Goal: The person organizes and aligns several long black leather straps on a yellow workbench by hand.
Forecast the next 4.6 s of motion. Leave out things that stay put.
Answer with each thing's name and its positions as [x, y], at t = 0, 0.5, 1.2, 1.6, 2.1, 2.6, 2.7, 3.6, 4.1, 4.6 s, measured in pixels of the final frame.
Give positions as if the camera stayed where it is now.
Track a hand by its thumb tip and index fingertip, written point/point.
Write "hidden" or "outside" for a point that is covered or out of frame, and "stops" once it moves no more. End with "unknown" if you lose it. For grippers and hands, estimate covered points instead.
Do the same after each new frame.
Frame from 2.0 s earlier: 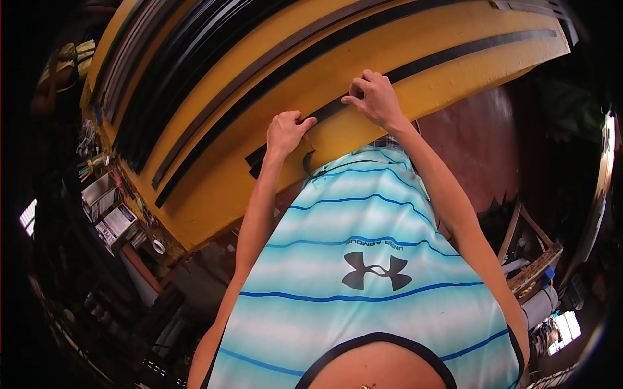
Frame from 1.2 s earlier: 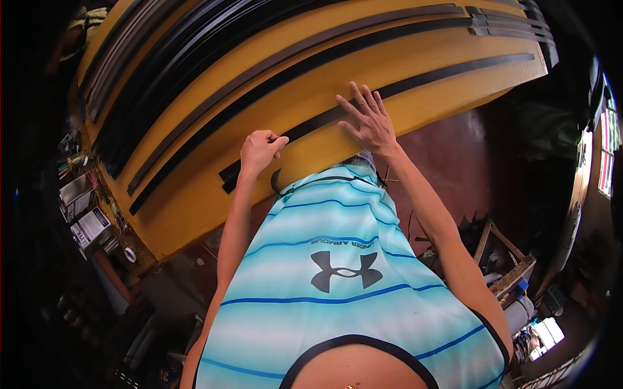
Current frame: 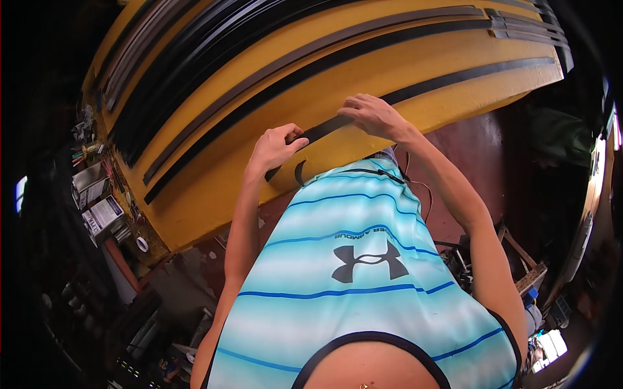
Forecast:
right hand: [352, 122]/[340, 111] [367, 118]/[355, 105] [376, 113]/[362, 101] [376, 114]/[362, 99] [345, 117]/[349, 113] [339, 120]/[349, 111] [338, 119]/[349, 111] [336, 120]/[349, 112] [339, 119]/[335, 119] [322, 128]/[333, 119]

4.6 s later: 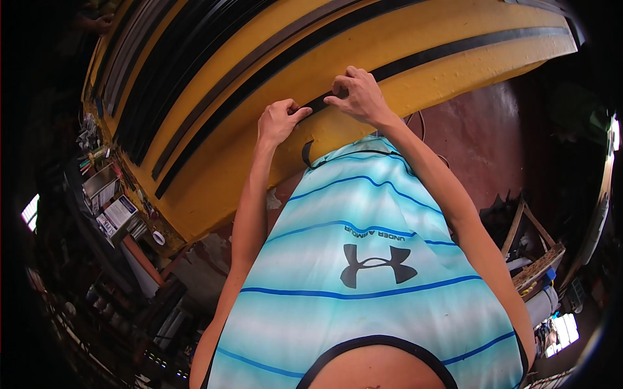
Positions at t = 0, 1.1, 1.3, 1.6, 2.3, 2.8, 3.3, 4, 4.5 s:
left hand: [310, 110]/[296, 117] [310, 110]/[295, 118] [310, 110]/[295, 117] [310, 110]/[295, 117] [309, 111]/[295, 117] [309, 109]/[295, 114] [310, 110]/[297, 121] [319, 104]/[308, 117] [300, 114]/[291, 121]
right hand: [327, 102]/[338, 92] [326, 103]/[338, 92] [327, 103]/[338, 92] [327, 103]/[337, 91] [327, 102]/[338, 91] [321, 124]/[312, 102] [349, 108]/[337, 84] [333, 111]/[318, 97] [342, 104]/[323, 91]

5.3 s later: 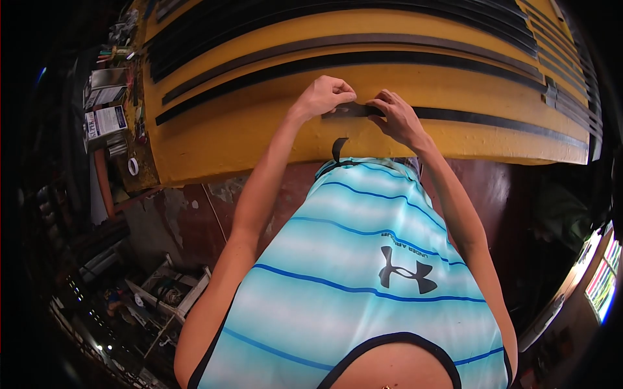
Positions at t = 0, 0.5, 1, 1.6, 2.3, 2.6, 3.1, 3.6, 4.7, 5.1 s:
left hand: [353, 97]/[350, 99] [341, 110]/[340, 104] [343, 111]/[340, 104] [343, 112]/[340, 104] [322, 112]/[326, 106] [323, 118]/[325, 107] [323, 122]/[325, 107] [322, 123]/[326, 108] [365, 129]/[361, 105] [329, 131]/[325, 111]
right hand: [372, 117]/[368, 105] [372, 118]/[367, 104] [367, 117]/[366, 105] [366, 117]/[365, 104] [362, 118]/[359, 105] [360, 117]/[359, 105] [360, 117]/[359, 105] [360, 118]/[358, 105] [372, 132]/[364, 114] [374, 131]/[366, 114]

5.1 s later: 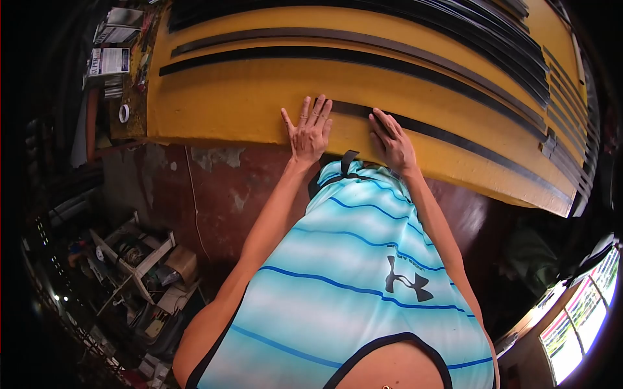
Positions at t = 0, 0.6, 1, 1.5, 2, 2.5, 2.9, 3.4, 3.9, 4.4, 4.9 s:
long black leather strap: [438, 134] [443, 135] [452, 138] [463, 144] [482, 153] [493, 156] [483, 140] [443, 79] [386, 63] [345, 56] [313, 55]
left hand: [330, 122]/[332, 102] [341, 118]/[342, 98] [333, 118]/[334, 96] [403, 131]/[416, 116] [409, 136]/[419, 122] [412, 133]/[422, 118] [310, 96]/[316, 79] [204, 66]/[207, 48] [210, 60]/[215, 44] [216, 66]/[221, 49] [219, 61]/[224, 53]
right hand: [374, 134]/[372, 116] [375, 134]/[373, 115] [372, 133]/[375, 111] [454, 152]/[473, 145] [450, 138]/[440, 136] [508, 161]/[507, 157] [543, 173]/[542, 170] [527, 120]/[525, 120] [477, 106]/[495, 97] [466, 101]/[467, 85] [464, 101]/[465, 83]

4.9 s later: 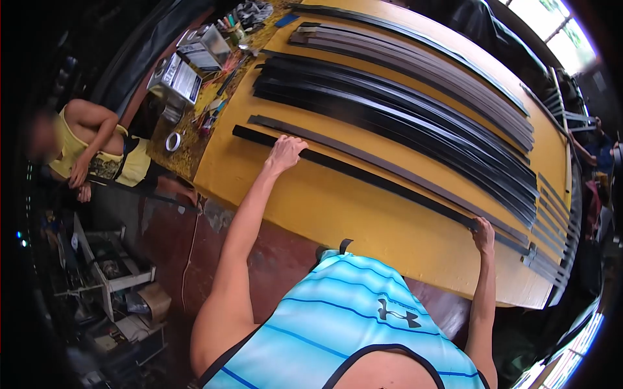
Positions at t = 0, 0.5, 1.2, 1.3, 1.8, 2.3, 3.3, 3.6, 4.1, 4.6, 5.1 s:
long brown leather strap: [380, 162] [380, 162] [380, 162] [380, 162] [380, 162] [459, 203] [471, 195] [474, 191] [489, 184] [458, 195] [432, 235]
left hand: [297, 153]/[303, 148] [303, 159]/[306, 145] [323, 202]/[321, 192] [322, 201]/[320, 191] [328, 199]/[324, 187] [480, 210]/[483, 207] [498, 218]/[502, 208] [498, 216]/[505, 202] [442, 181]/[451, 174] [279, 120]/[283, 111] [268, 157]/[272, 153]
right hand: [470, 231]/[474, 218] [466, 238]/[475, 226] [453, 264]/[468, 258] [454, 264]/[469, 258] [493, 266]/[503, 266] [494, 266]/[504, 266] [511, 243]/[509, 237] [525, 221]/[516, 216] [553, 225]/[548, 225] [557, 258]/[558, 255] [535, 286]/[533, 283]

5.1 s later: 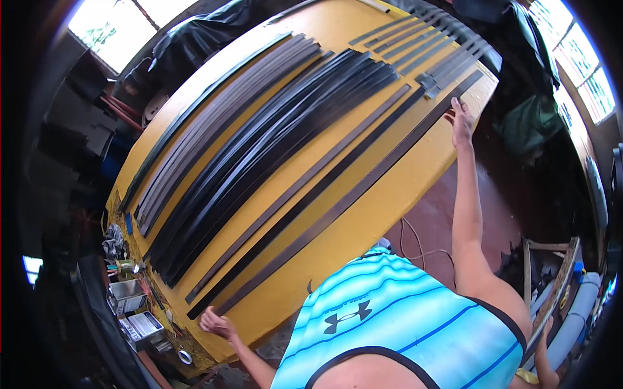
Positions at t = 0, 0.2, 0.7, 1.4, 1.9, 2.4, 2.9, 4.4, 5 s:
long gray-green leather strap: [421, 47] [421, 47] [421, 47] [421, 47] [426, 43] [428, 43] [441, 41] [324, 115] [395, 153]
left hand: [213, 312]/[211, 308] [237, 310]/[235, 307] [230, 310]/[226, 306] [376, 106]/[376, 104] [404, 77]/[398, 74] [399, 79]/[395, 72] [404, 66]/[402, 62] [148, 246]/[148, 241] [160, 332]/[157, 328]
right hand: [454, 100]/[450, 102] [428, 147]/[439, 142] [404, 166]/[414, 153] [443, 114]/[451, 107] [442, 115]/[450, 109] [441, 115]/[451, 109] [441, 115]/[451, 108] [398, 71]/[388, 66] [452, 74]/[452, 70]

